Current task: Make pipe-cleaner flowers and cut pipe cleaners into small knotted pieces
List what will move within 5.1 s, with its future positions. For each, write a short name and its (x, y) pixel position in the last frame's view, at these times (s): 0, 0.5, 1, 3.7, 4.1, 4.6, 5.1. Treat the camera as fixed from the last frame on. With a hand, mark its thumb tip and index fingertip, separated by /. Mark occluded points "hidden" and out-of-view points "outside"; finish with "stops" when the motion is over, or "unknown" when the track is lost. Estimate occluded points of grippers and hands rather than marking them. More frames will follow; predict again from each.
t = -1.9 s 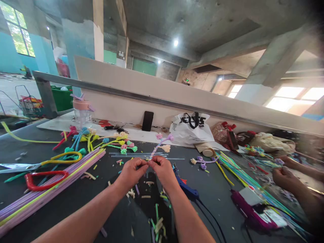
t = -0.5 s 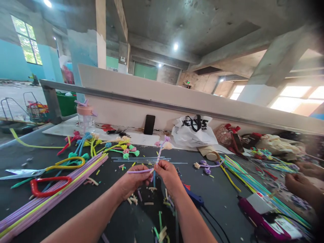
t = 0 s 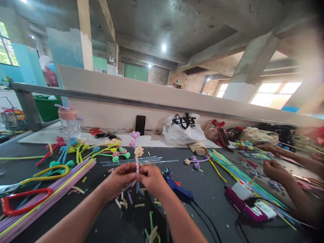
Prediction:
pipe-cleaner flower bunch with twisted stems: (137, 165) (131, 168) (120, 167) hidden (108, 153) (104, 145) (110, 150)
scissors with red and yellow handles: (19, 189) (19, 189) (19, 189) (149, 175) (153, 176) (149, 178) (149, 180)
left hand: (135, 176)/(138, 168) (137, 177)/(136, 174) (133, 175)/(132, 174) unknown
right hand: (132, 176)/(140, 180) (135, 175)/(138, 181) (145, 160)/(142, 167) (154, 210)/(130, 188) (150, 188)/(141, 173) (151, 186)/(146, 170) (152, 187)/(148, 170)

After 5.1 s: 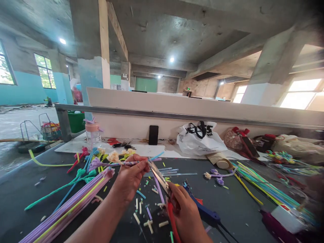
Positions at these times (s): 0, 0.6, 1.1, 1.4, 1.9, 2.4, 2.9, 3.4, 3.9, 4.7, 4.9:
pipe-cleaner flower bunch with twisted stems: (132, 163) (133, 163) (140, 169) (152, 184) (154, 185) (137, 166) (131, 162) (129, 161) (137, 168) (149, 180) (151, 180)
scissors with red and yellow handles: (169, 196) (173, 193) (184, 194) (188, 190) (187, 191) (183, 192) (173, 194) (158, 199) (149, 214) (155, 221) (155, 221)
left hand: (146, 162)/(143, 162) (148, 162)/(144, 163) (157, 175)/(154, 174) (168, 193)/(165, 190) (170, 197)/(167, 191) (150, 170)/(149, 173) (145, 170)/(144, 170) (143, 168)/(142, 167) (151, 177)/(150, 177) (166, 188)/(163, 192) (168, 189)/(165, 195)
right hand: (172, 204)/(166, 184) (173, 199)/(170, 183) (174, 196)/(174, 183) (179, 194)/(179, 180) (177, 193)/(178, 182) (174, 192)/(175, 181) (172, 198)/(169, 182) (162, 209)/(160, 188) (160, 224)/(152, 218) (165, 195)/(166, 197) (166, 195)/(168, 201)

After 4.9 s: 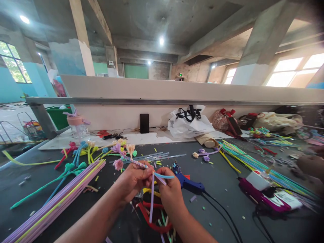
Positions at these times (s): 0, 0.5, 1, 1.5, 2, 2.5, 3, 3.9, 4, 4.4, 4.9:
pipe-cleaner flower bunch with twisted stems: (138, 163) (136, 160) (142, 162) (147, 165) (161, 169) (162, 168) (159, 172) (165, 172) (166, 174) (173, 164) (169, 164)
left hand: (154, 169)/(152, 175) (151, 165)/(148, 168) (153, 170)/(151, 171) (151, 177)/(151, 161) (154, 177)/(153, 180) (152, 189)/(152, 187) (150, 188)/(149, 187) (153, 188)/(155, 187) (153, 187)/(156, 186) (152, 177)/(151, 172) (154, 179)/(156, 183)
right hand: (154, 175)/(156, 179) (159, 171)/(160, 170) (154, 174)/(154, 178) (150, 178)/(151, 176) (157, 174)/(158, 176) (155, 174)/(158, 178) (150, 181)/(156, 188) (156, 181)/(156, 182) (156, 181)/(155, 183) (163, 169)/(166, 178) (158, 172)/(160, 180)

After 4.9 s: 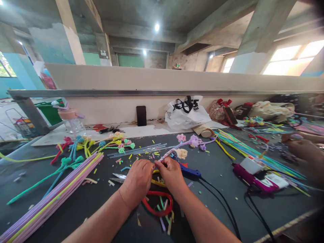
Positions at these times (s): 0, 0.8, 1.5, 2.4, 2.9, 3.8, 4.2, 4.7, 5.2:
pipe-cleaner flower bunch with twisted stems: (167, 154) (162, 159) (159, 158) (164, 155) (162, 156) (162, 157) (159, 158) (151, 161) (148, 162)
left hand: (153, 169)/(154, 172) (153, 172)/(152, 176) (154, 170)/(152, 175) (152, 166)/(153, 170) (156, 168)/(152, 173) (154, 173)/(153, 172) (153, 175)/(149, 175) (152, 178)/(144, 180) (145, 177)/(142, 180)
right hand: (157, 162)/(159, 169) (156, 166)/(158, 171) (154, 164)/(158, 170) (157, 163)/(159, 167) (155, 165)/(157, 168) (156, 169)/(158, 171) (151, 172)/(157, 175) (151, 172)/(156, 178) (146, 174)/(151, 178)

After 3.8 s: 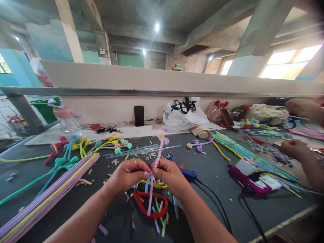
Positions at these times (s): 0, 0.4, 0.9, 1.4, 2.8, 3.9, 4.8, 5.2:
pipe-cleaner flower bunch with twisted stems: (158, 158) (155, 159) (147, 162) (144, 163) (153, 160) (155, 158) (153, 159) (155, 157)
left hand: (149, 175)/(148, 173) (149, 176)/(144, 176) (147, 179)/(140, 182) (140, 178)/(137, 181) (150, 177)/(145, 175) (148, 169)/(148, 168) (147, 169)/(144, 167) (147, 169)/(144, 167)
right hand: (151, 170)/(154, 172) (147, 173)/(152, 176) (147, 172)/(151, 179) (142, 175)/(146, 179) (149, 167)/(154, 171) (151, 165)/(152, 169) (148, 168)/(150, 170) (149, 167)/(151, 171)

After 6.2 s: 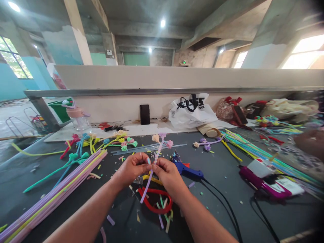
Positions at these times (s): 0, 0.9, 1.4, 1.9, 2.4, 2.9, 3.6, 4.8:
pipe-cleaner flower bunch with twisted stems: (156, 157) (158, 157) (158, 159) (147, 160) (131, 150) (103, 135) (109, 139) (116, 141)
scissors with red and yellow handles: (144, 184) (144, 184) (144, 184) (144, 184) (143, 186) (156, 181) (147, 177) (147, 178)
left hand: (153, 167)/(149, 166) (154, 170)/(154, 172) (153, 177)/(153, 180) (149, 169)/(149, 174) (137, 158)/(135, 163) (121, 145)/(119, 151) (127, 149)/(127, 156) (133, 153)/(133, 157)
right hand: (152, 165)/(155, 171) (153, 167)/(155, 168) (156, 163)/(155, 167) (160, 157)/(157, 152) (161, 198)/(150, 179) (160, 190)/(154, 184) (143, 185)/(147, 180) (144, 184)/(149, 175)

